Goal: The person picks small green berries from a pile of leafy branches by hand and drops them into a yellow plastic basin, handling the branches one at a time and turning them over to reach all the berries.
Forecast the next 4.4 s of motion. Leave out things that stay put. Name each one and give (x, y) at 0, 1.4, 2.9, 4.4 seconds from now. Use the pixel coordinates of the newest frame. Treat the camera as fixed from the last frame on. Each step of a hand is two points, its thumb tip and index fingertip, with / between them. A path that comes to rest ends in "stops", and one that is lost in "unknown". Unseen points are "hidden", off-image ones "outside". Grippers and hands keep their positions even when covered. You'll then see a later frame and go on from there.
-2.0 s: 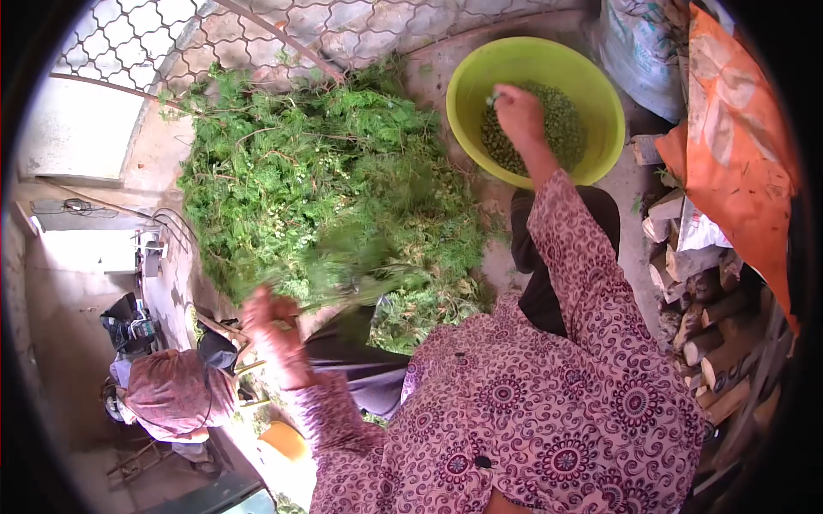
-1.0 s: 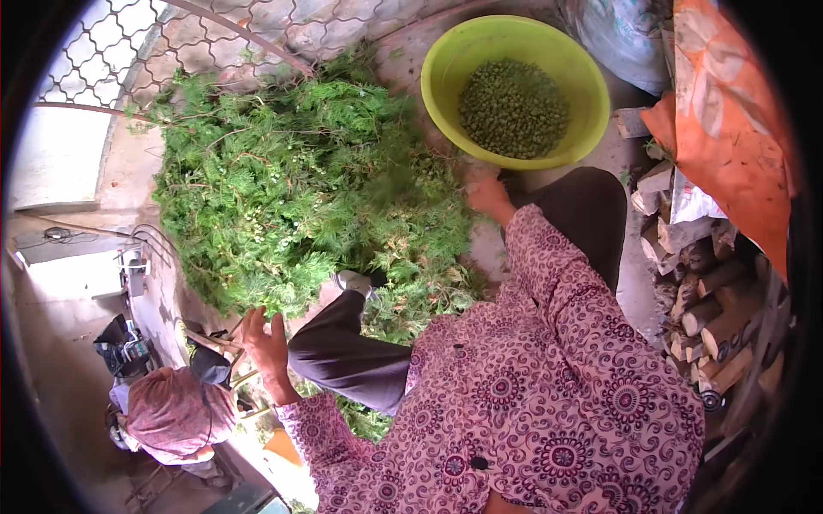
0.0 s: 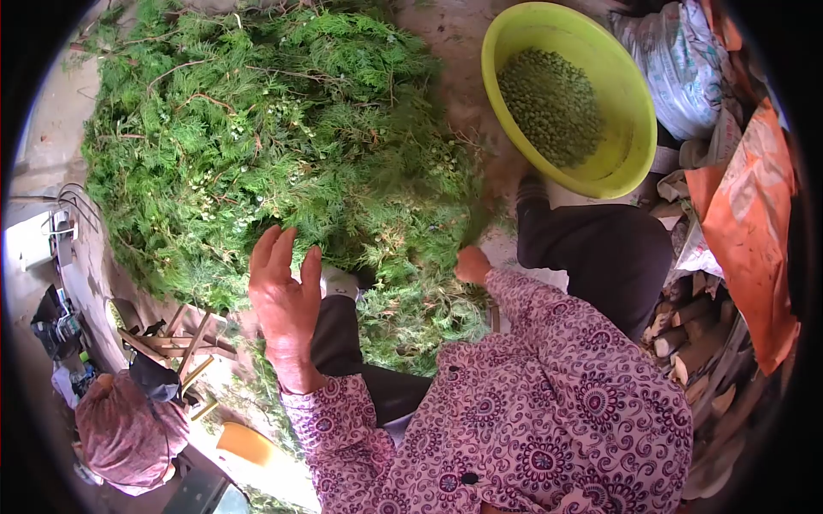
broad fan-shaped leafy branch: (468, 229) (278, 293) (327, 83) (316, 137)
left hand: (309, 249)/(289, 230) (379, 276)/(366, 231) (435, 207)/(356, 115) (282, 166)/(296, 141)
right hand: (457, 272)/(464, 263) (233, 352)/(224, 374) (352, 151)/(344, 124) (362, 208)/(367, 195)

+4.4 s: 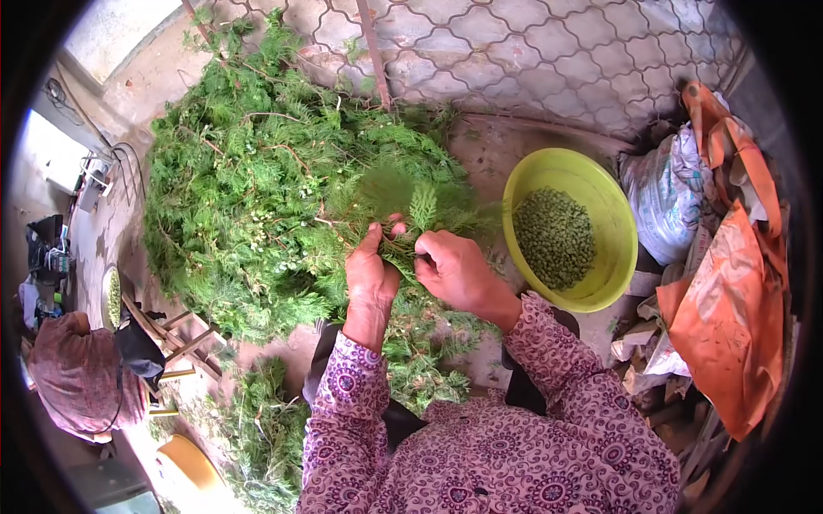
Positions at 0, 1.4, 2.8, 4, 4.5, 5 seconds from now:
broad fan-shaped leafy branch: (404, 215) (402, 209) (407, 228) (423, 225) (395, 234) (383, 237)
left hand: (373, 225)/(384, 213) (362, 227)/(371, 218) (361, 229)/(374, 223) (380, 221)/(388, 215) (387, 229)/(403, 223) (349, 226)/(372, 217)
right hand: (420, 262)/(427, 254) (414, 304)/(418, 294) (421, 271)/(415, 281) (460, 254)/(443, 217) (439, 282)/(426, 262) (475, 294)/(475, 290)

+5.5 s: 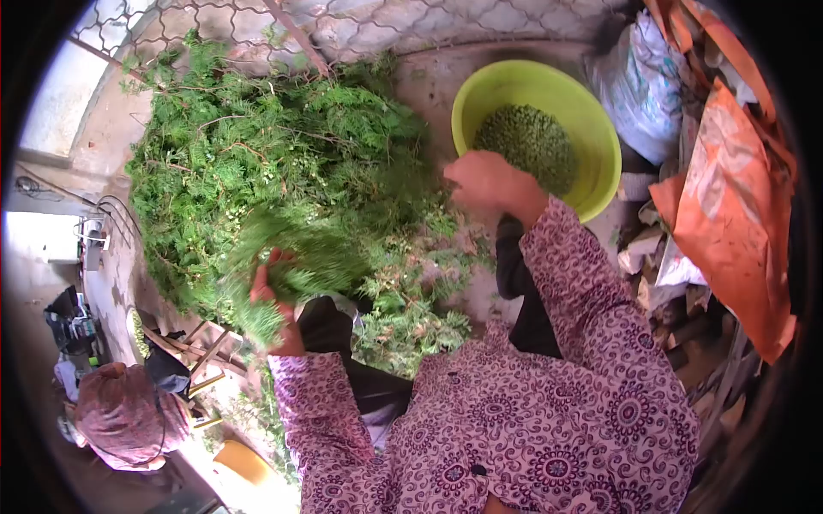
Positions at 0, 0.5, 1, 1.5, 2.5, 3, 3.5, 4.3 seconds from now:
left hand: (255, 279)/(264, 255) (226, 445)/(234, 432) (253, 282)/(261, 272) (258, 266)/(266, 256) (250, 268)/(259, 256) unknown
right hand: (460, 195)/(461, 183) (482, 202)/(480, 190) (450, 315)/(444, 303) (430, 332)/(429, 319) (407, 372)/(407, 364) (408, 237)/(421, 237) (387, 229)/(390, 236) (434, 251)/(444, 250)

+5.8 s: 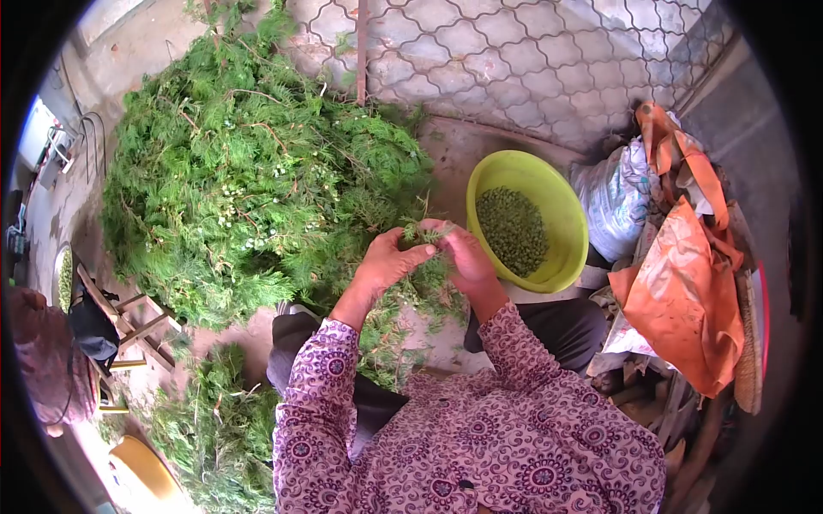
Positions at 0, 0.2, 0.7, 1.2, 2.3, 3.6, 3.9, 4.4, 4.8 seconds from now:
small leafy sprig: (428, 254) (410, 248) (392, 238) (432, 272) hidden hidden hidden hidden hidden
thin-stemmed branch with berries: hidden hidden hidden hidden hidden (425, 209) (446, 191) (460, 203) (442, 244)
left hand: (428, 247)/(418, 240) (419, 243)/(404, 234) (392, 228)/(375, 224) (416, 282)/(419, 271) (389, 233)/(388, 231) (412, 224)/(412, 224) (403, 219)/(400, 233) (403, 219)/(385, 195) (451, 244)/(449, 240)
right hand: (448, 224)/(426, 223) (428, 227)/(412, 219) (420, 261)/(411, 256) (439, 242)/(431, 237) (451, 228)/(453, 225) (452, 184)/(458, 179) (497, 159)/(500, 155) (494, 174)/(497, 168) (453, 209)/(451, 204)

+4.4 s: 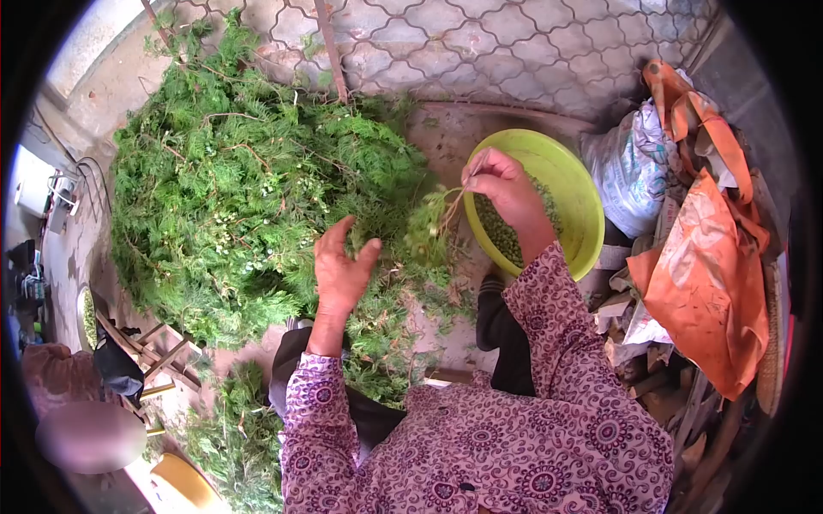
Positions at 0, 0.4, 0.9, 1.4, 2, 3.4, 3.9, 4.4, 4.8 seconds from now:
thin-stemmed branch with berries: (433, 221) (416, 272) (390, 261) (377, 256) (371, 241) (367, 228) (368, 222) (362, 227) (369, 228)
left hand: (376, 243)/(353, 220) (429, 269)/(429, 261) (386, 233)/(391, 236) (355, 225)/(362, 229) (350, 223)/(361, 226) (317, 223)/(340, 219) (324, 221)/(348, 217) (298, 216)/(322, 213) (317, 210)/(342, 211)
right hand: (471, 181)/(474, 173) (422, 235)/(419, 229) (406, 259)/(416, 241) (417, 245)/(412, 248) (393, 267)/(393, 250) (382, 268)/(371, 266) (366, 250)/(366, 258) (505, 174)/(508, 153) (408, 238)/(412, 216)

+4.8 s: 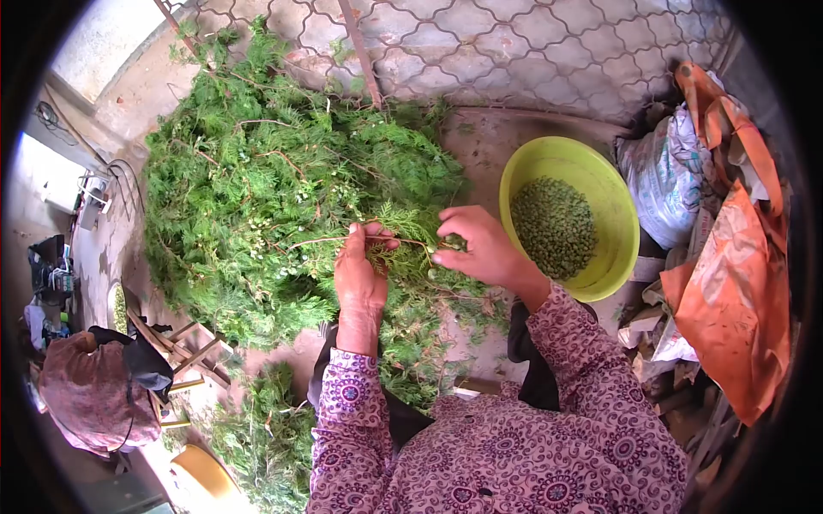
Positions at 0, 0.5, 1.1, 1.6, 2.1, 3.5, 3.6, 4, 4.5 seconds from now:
thin-stemmed branch with berries: (403, 245) (387, 241) (379, 245) (382, 240) (399, 254) (391, 255) (393, 255) (398, 248) (383, 246)
left hand: (351, 226)/(375, 227) (412, 247)/(410, 242) (371, 238)/(372, 235) (374, 239)/(384, 238) (395, 250)/(395, 250) (379, 245)/(380, 246) (385, 246)/(388, 247) (417, 261)/(419, 261) (401, 252)/(403, 255)
right hand: (442, 256)/(447, 233) (422, 259)/(427, 249) (428, 270)/(427, 271) (402, 267)/(406, 279) (480, 210)/(470, 215) (432, 258)/(433, 261) (430, 261)/(433, 264) (437, 244)/(437, 245) (440, 252)/(436, 251)

